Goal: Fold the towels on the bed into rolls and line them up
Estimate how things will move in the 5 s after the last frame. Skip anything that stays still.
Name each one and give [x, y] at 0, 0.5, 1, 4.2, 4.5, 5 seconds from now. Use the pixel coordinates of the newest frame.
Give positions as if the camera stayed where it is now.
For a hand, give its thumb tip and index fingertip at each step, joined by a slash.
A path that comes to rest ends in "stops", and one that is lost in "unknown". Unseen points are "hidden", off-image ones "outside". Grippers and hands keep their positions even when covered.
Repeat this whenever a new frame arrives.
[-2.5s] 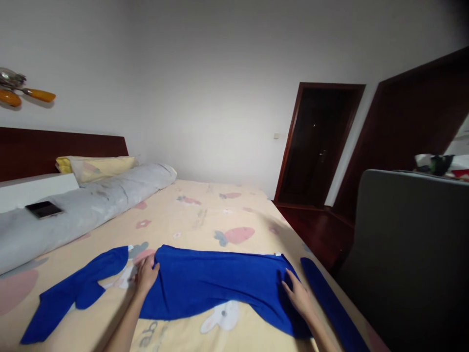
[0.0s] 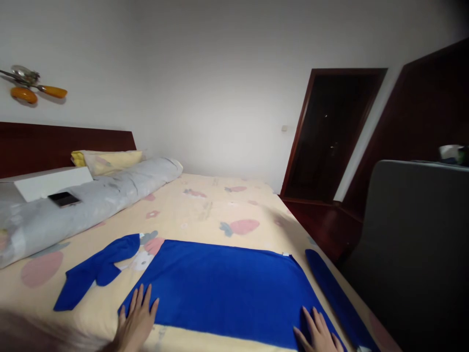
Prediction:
blue towel: [222, 288] [222, 288] [222, 288] [227, 272] [225, 260] [226, 242]
left hand: [155, 303]/[150, 284] [214, 264]/[212, 252] [175, 248]/[170, 241] [223, 212]/[222, 215] [208, 200]/[207, 200] [193, 200]/[192, 197]

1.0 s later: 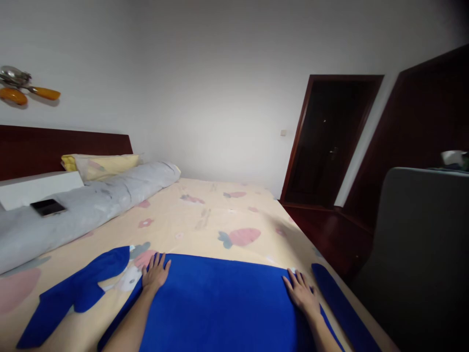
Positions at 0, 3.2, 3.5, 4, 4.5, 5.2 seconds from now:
blue towel: [222, 308] [226, 293] [224, 280] [225, 259] [226, 256] [224, 247]
left hand: [169, 262]/[164, 254] [222, 222]/[221, 225] [205, 210]/[204, 210] [188, 211]/[187, 208] [183, 212]/[180, 213] [189, 198]/[185, 203]
right hand: [284, 279]/[289, 269] [267, 335]/[260, 315] [277, 264]/[275, 255] [276, 227]/[276, 224] [276, 218]/[278, 222] [266, 203]/[270, 209]

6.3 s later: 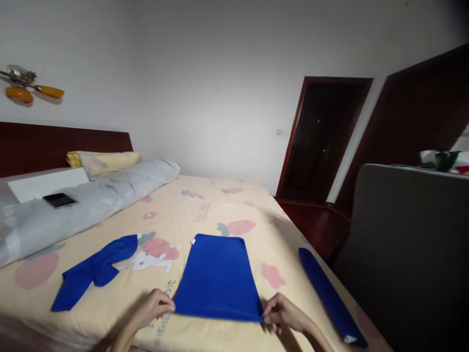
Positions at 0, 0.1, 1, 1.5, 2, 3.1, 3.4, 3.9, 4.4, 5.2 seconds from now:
left hand: [175, 309]/[165, 320] [173, 313]/[166, 322] [195, 250]/[196, 244] [195, 248]/[198, 245] [202, 252]/[205, 238] [190, 306]/[191, 284] [208, 308]/[213, 285] [186, 307]/[188, 286] [207, 266]/[207, 255] [193, 259]/[194, 248]
right hand: [264, 321]/[264, 323] [265, 331]/[264, 331] [240, 254]/[241, 248] [242, 253]/[241, 248] [237, 253]/[236, 243] [241, 304]/[245, 285] [218, 308]/[217, 287] [237, 319]/[244, 295] [224, 274]/[227, 261] [243, 261]/[249, 251]

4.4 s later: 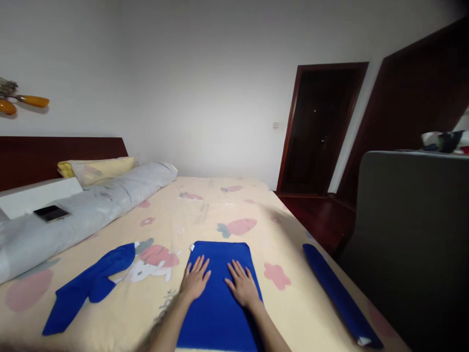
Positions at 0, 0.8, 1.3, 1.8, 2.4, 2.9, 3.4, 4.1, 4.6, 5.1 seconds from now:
blue towel: [220, 292] [220, 292] [220, 292] [220, 286] [221, 282] [221, 282] [221, 277] [220, 274] [221, 274] [220, 297]
left hand: [209, 272]/[208, 260] [194, 265]/[195, 253] unknown
right hand: [226, 280]/[229, 265] [246, 263]/[251, 252] unknown

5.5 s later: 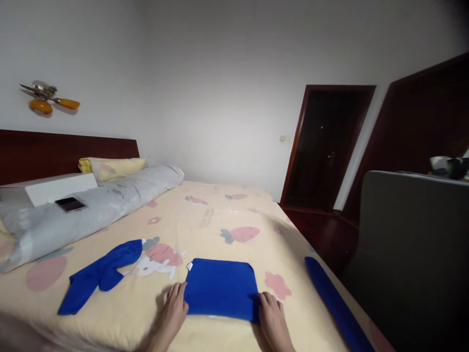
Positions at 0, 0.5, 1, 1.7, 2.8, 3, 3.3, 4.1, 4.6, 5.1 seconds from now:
blue towel: [221, 288] [220, 287] [221, 287] [219, 294] [221, 291] [222, 289] [221, 288] [220, 284] [222, 282] [241, 296]
left hand: [180, 303]/[189, 285] [197, 314]/[206, 291] [178, 309]/[194, 292] [179, 298]/[185, 291] [184, 306]/[197, 286] [181, 304]/[195, 287] [184, 286]/[189, 280] [200, 294]/[205, 272] [191, 291]/[199, 272] [238, 340]/[238, 321]
right hand: [260, 305]/[252, 297] [241, 320]/[239, 296] [260, 318]/[253, 298] [260, 303]/[256, 297] [258, 310]/[254, 291] [257, 306]/[253, 293] [256, 287]/[253, 286] [235, 296]/[235, 276] [255, 291]/[246, 277] [248, 264]/[246, 261]

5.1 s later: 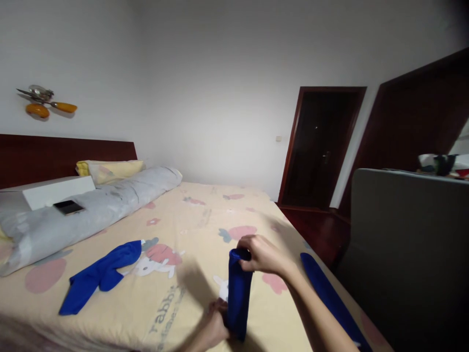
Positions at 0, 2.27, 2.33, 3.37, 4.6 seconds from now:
blue towel: [239, 291] hidden [310, 289] stops
blue towel: [101, 272] [149, 265] [166, 269] [214, 293] [212, 272]
left hand: [237, 334]/[237, 316] [170, 254]/[169, 258] [186, 257]/[186, 261] [230, 300]/[229, 300] [186, 266]/[187, 270]

